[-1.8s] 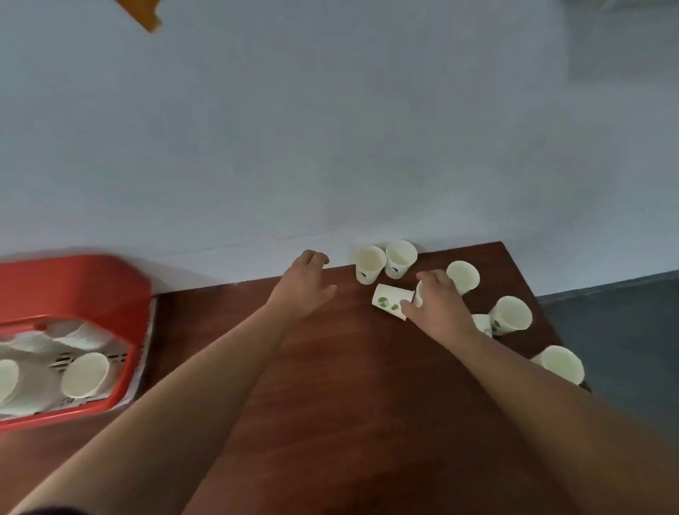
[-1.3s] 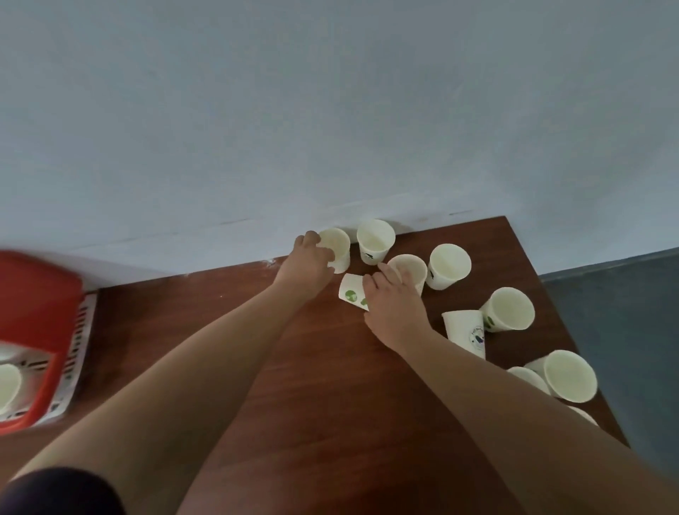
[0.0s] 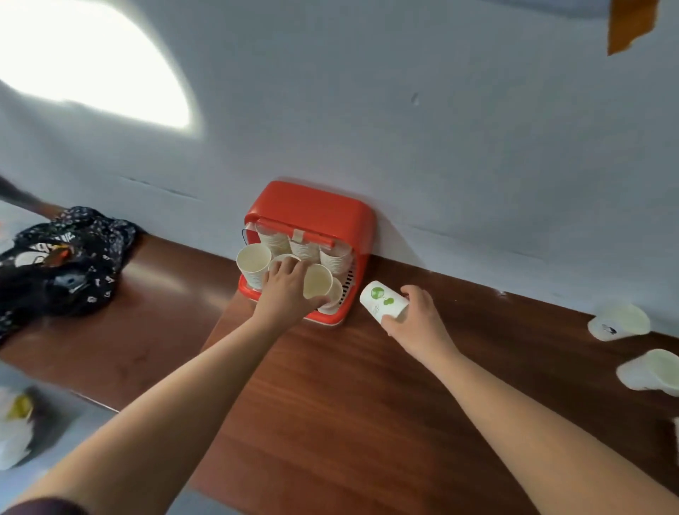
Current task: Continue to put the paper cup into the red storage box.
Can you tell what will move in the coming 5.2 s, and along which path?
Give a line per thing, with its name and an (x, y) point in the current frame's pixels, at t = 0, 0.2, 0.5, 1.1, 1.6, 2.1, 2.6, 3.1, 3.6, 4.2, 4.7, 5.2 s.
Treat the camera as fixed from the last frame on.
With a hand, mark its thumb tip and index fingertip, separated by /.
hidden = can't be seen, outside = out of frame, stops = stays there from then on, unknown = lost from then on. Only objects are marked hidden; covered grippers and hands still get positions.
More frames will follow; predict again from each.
white paper cup with dark logo: (318, 282) (325, 279) (333, 289) hidden hidden hidden hidden hidden hidden hidden hidden hidden
white paper cup with green print: (383, 302) (379, 303) (373, 290) (327, 287) (319, 293) hidden hidden hidden hidden hidden hidden hidden
white paper cup with dark logo: (619, 322) (619, 322) (619, 322) (619, 322) (619, 322) (619, 322) (619, 322) (622, 324) (596, 326) (458, 284) (311, 276) (330, 289)
white paper cup: (649, 371) (649, 371) (649, 371) (649, 371) (649, 371) (649, 371) (649, 371) (652, 369) (635, 360) (529, 328) (384, 297) (361, 283)
left hand: (329, 298)/(311, 263) (333, 290)/(315, 257) (333, 300)/(328, 263) (300, 290)/(300, 257) (295, 288)/(291, 251) (365, 308)/(357, 294) (629, 352)/(612, 323) (635, 342)/(653, 308) (612, 338)/(633, 311) (480, 304)/(469, 260) (326, 293)/(308, 251) (329, 304)/(328, 260)
right hand: (384, 318)/(403, 285) (379, 312)/(402, 283) (372, 297)/(393, 267) (321, 300)/(332, 268) (309, 310)/(329, 275) (440, 340)/(464, 321) outside (670, 382)/outside (650, 374)/(665, 345) (537, 339)/(550, 304) (379, 309)/(397, 273) (353, 293)/(375, 263)

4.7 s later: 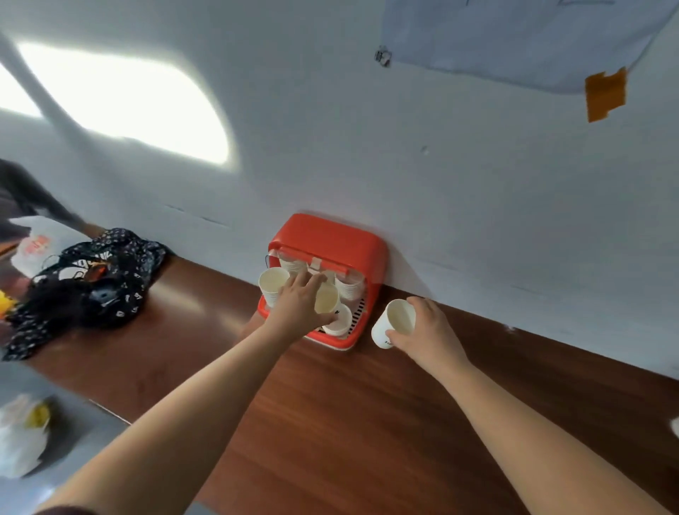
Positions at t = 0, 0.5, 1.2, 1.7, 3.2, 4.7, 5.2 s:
white paper cup with dark logo: (326, 301) (343, 315) hidden hidden hidden hidden hidden
white paper cup: (393, 323) (372, 311) (333, 313) (336, 310) hidden hidden hidden
white paper cup with blue print: hidden hidden hidden hidden outside (360, 342) (337, 298)
white paper cup with green leaf print: hidden hidden hidden hidden outside (438, 368) (387, 310)
left hand: (338, 316)/(324, 277) (341, 328)/(342, 286) (309, 308)/(306, 277) (311, 301)/(304, 281) outside (373, 364)/(360, 320) (341, 310)/(332, 275)
right hand: (387, 333)/(405, 302) (363, 318)/(385, 291) (327, 329)/(341, 300) (336, 324)/(357, 300) outside (444, 399)/(466, 353) (377, 320)/(402, 291)

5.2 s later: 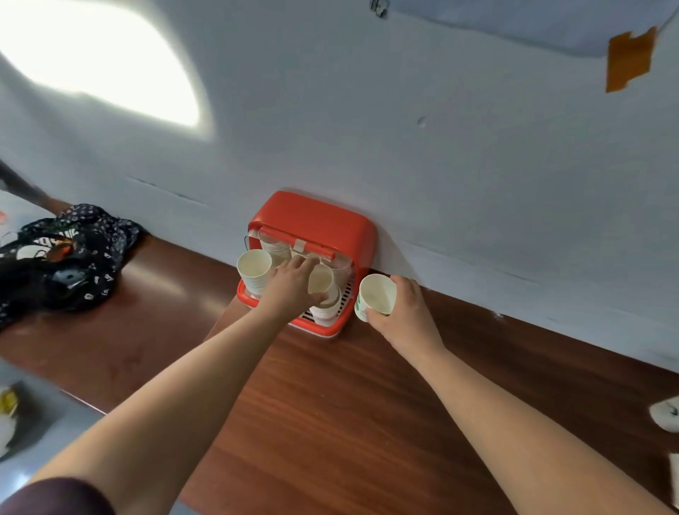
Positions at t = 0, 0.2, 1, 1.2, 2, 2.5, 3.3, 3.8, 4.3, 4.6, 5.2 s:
white paper cup with green leaf print: (376, 296) (362, 289) (316, 296) (316, 295) hidden hidden hidden hidden hidden hidden hidden
white paper cup with round blue logo: (675, 478) (675, 478) (675, 478) (675, 478) (675, 478) (675, 478) outside (524, 367) (327, 286) (320, 286) hidden
white paper cup with dark logo: outside outside outside outside outside outside outside (598, 417) (397, 310) (365, 275) (335, 277)
left hand: (326, 296)/(317, 259) (332, 301)/(316, 258) (293, 295)/(282, 261) (291, 298)/(281, 261) (551, 381)/(540, 362) outside outside (567, 394)/(534, 336) (348, 304)/(328, 265) (333, 297)/(319, 260) (300, 302)/(289, 258)
right hand: (365, 309)/(392, 277) (354, 301)/(377, 271) (310, 311)/(328, 284) (307, 312)/(329, 283) (673, 460)/outside outside outside (623, 437)/(636, 394) (406, 327)/(411, 281) (362, 290)/(386, 252) (324, 291)/(347, 257)

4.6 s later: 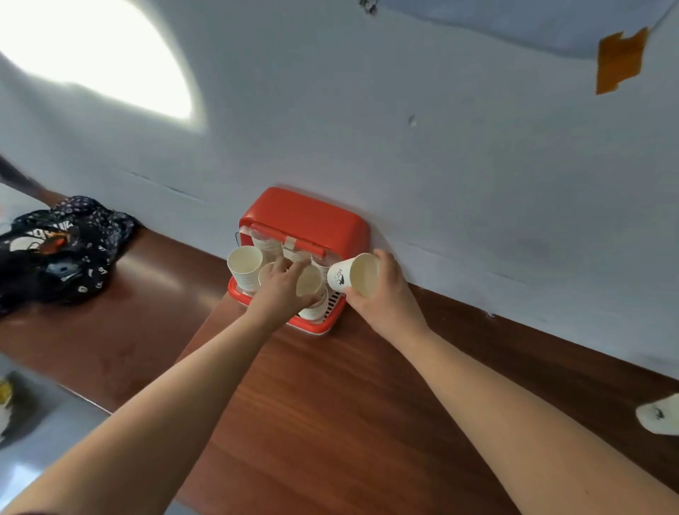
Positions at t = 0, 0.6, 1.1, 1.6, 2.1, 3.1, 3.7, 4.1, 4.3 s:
white paper cup with dark logo: (353, 274) (320, 273) (302, 290) (306, 292) (314, 293) hidden hidden hidden hidden
white paper cup with dark logo: (659, 415) (659, 415) (659, 415) (659, 415) (659, 415) (662, 410) (620, 391) (515, 335) (426, 313)
white paper cup with green print: hidden hidden hidden hidden hidden outside outside (580, 362) (502, 332)
left hand: (321, 295)/(309, 258) (290, 299)/(279, 255) (283, 297)/(281, 258) (283, 297)/(282, 259) (319, 325)/(313, 309) outside (674, 424)/(666, 377) (570, 375)/(551, 314) (467, 353)/(447, 294)
right hand: (349, 289)/(374, 251) (311, 290)/(335, 255) (295, 307)/(311, 276) (300, 311)/(318, 280) (402, 342)/(421, 327) outside outside (631, 400)/(652, 359) (535, 368)/(555, 324)

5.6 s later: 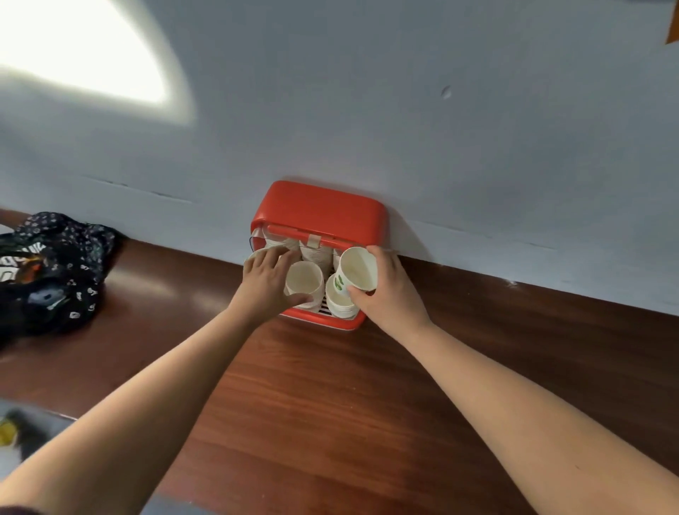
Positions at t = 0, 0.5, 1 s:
white paper cup with green print: (355, 271) (340, 292) (340, 284)
right hand: (348, 287)/(365, 251) (334, 312)/(349, 273) (336, 303)/(351, 267)

